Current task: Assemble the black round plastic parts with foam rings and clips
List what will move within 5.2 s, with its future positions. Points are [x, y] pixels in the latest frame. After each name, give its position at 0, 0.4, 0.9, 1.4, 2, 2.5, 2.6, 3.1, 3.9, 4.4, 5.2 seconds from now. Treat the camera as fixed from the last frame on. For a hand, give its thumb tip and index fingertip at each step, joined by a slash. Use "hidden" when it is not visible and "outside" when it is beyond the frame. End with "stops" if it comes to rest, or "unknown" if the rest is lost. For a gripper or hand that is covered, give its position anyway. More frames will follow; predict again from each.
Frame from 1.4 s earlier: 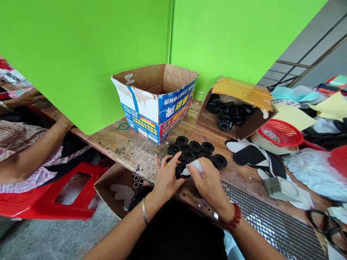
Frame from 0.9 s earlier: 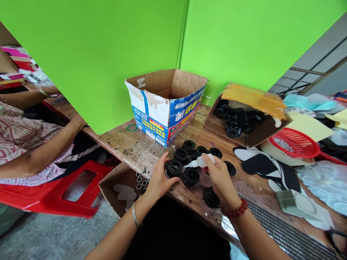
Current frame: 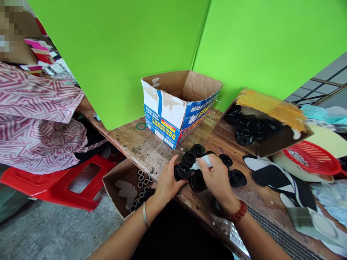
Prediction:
small white glue bottle: [202, 162] [192, 166] [214, 157] [206, 149] [206, 149] [200, 154] [198, 152] [206, 146] [219, 147] [211, 146] [206, 139]
left hand: [184, 181]/[177, 156] [184, 179]/[177, 156] [185, 186]/[179, 155] [176, 151]/[176, 145] stops
right hand: [199, 158]/[203, 166] [189, 162]/[192, 169] [217, 149]/[214, 156] [207, 142]/[207, 150] [204, 144]/[207, 152] [197, 150]/[202, 158] [195, 148]/[199, 155] [206, 139]/[207, 148] [223, 138]/[219, 148] [212, 139]/[212, 148] [204, 135]/[209, 141]

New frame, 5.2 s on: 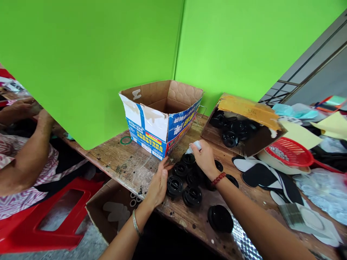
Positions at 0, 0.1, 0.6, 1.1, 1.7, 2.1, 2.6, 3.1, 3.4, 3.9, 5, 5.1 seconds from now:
small white glue bottle: [194, 147] [195, 146] [204, 152] [210, 157] [214, 166] [214, 176] [205, 163] [227, 161] [223, 158] [221, 158] [234, 158] [236, 160]
right hand: [191, 144]/[197, 150] [193, 143]/[198, 149] [201, 149]/[206, 156] [211, 150]/[211, 160] [215, 159]/[216, 169] [211, 170]/[217, 180] [203, 159]/[207, 167] [229, 152]/[227, 162] [223, 150]/[224, 159] [220, 153]/[224, 161] [238, 149]/[234, 158] [240, 150]/[237, 160]

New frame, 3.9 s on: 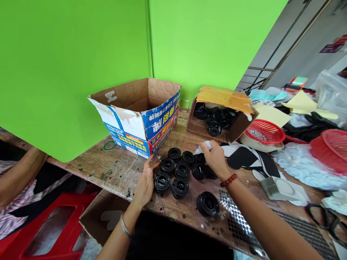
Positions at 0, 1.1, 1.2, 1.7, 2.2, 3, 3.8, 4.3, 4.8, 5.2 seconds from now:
small white glue bottle: [203, 148] [215, 146] [217, 147] [214, 147] [209, 151] [213, 145] [222, 155] [219, 159] [209, 165] [212, 156]
right hand: [201, 143]/[206, 150] [217, 136]/[216, 146] [219, 138]/[219, 148] [214, 139]/[217, 149] [208, 143]/[210, 151] [209, 141]/[215, 147] [222, 148]/[226, 159] [217, 154]/[225, 163] [206, 160]/[213, 169] [212, 150]/[217, 158]

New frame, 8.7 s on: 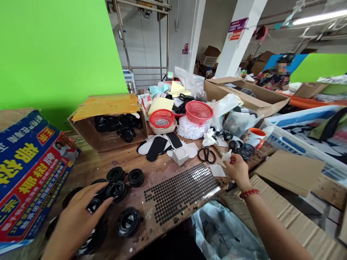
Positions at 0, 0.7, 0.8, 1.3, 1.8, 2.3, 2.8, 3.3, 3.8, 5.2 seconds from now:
black round plastic part: [129, 222] [129, 222] [129, 222] [129, 222] [129, 222] [129, 222] [129, 222] [127, 224] [130, 222] [133, 215]
left hand: [114, 193]/[112, 180] [143, 183]/[140, 171] [144, 184]/[140, 169] [142, 183]/[139, 174] [132, 189]/[130, 178] [136, 190]/[135, 182] [138, 191]/[135, 183] [125, 229]/[120, 206] [130, 230]/[120, 212] [131, 234]/[118, 217]
right hand: [223, 158]/[228, 158] [197, 161]/[198, 160] [185, 160]/[185, 158] [180, 160]/[184, 161] [145, 166]/[150, 167] [143, 170]/[145, 171] [148, 168]/[151, 170] [180, 159]/[178, 158] [211, 158]/[211, 158] [174, 155]/[173, 156]

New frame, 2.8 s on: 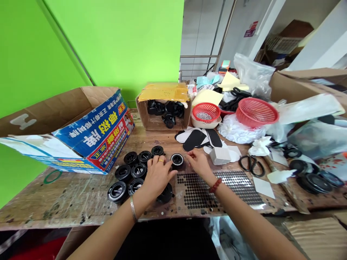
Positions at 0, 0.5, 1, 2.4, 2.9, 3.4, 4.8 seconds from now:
black round plastic part: [166, 194] [163, 192] [163, 192] [166, 188] [166, 187] [167, 188] [171, 186]
left hand: [174, 171]/[173, 163] [161, 195]/[161, 177] [164, 198]/[157, 181] [164, 201]/[158, 184] [161, 205]/[157, 189] [160, 205]/[160, 190] [164, 201]/[160, 184]
right hand: [185, 155]/[187, 158] [220, 158]/[216, 157] [260, 170]/[258, 171] [216, 152]/[214, 153] [164, 178]/[167, 180] [170, 179]/[172, 179] [225, 159]/[224, 153]

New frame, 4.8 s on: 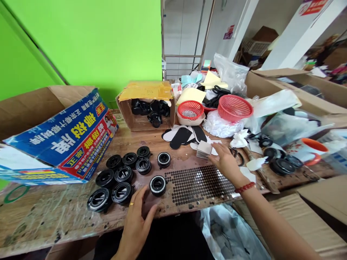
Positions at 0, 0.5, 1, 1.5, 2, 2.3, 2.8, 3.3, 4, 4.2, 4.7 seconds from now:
white square backing sheet: [248, 175] [248, 175] [248, 175] [248, 175] [245, 177] [243, 180] [265, 201] hidden hidden hidden hidden
grey square backing sheet: [255, 147] [255, 147] [255, 147] [255, 147] [255, 147] [255, 147] [255, 147] [255, 147] [235, 149] [230, 149] hidden
left hand: [151, 202]/[146, 185] [159, 192]/[153, 176] [159, 193]/[151, 179] [159, 193]/[152, 178] [161, 193]/[154, 179] [161, 193]/[154, 178] [162, 194]/[153, 178] [160, 194]/[154, 180] stops
right hand: [209, 153]/[208, 147] [220, 156]/[220, 150] [225, 162]/[228, 156] [240, 167]/[237, 167] [244, 183]/[239, 174] [243, 183]/[238, 170] [264, 202]/[271, 205] [229, 150]/[227, 152] [219, 136]/[221, 136] [239, 148]/[239, 148] [219, 162]/[220, 163]

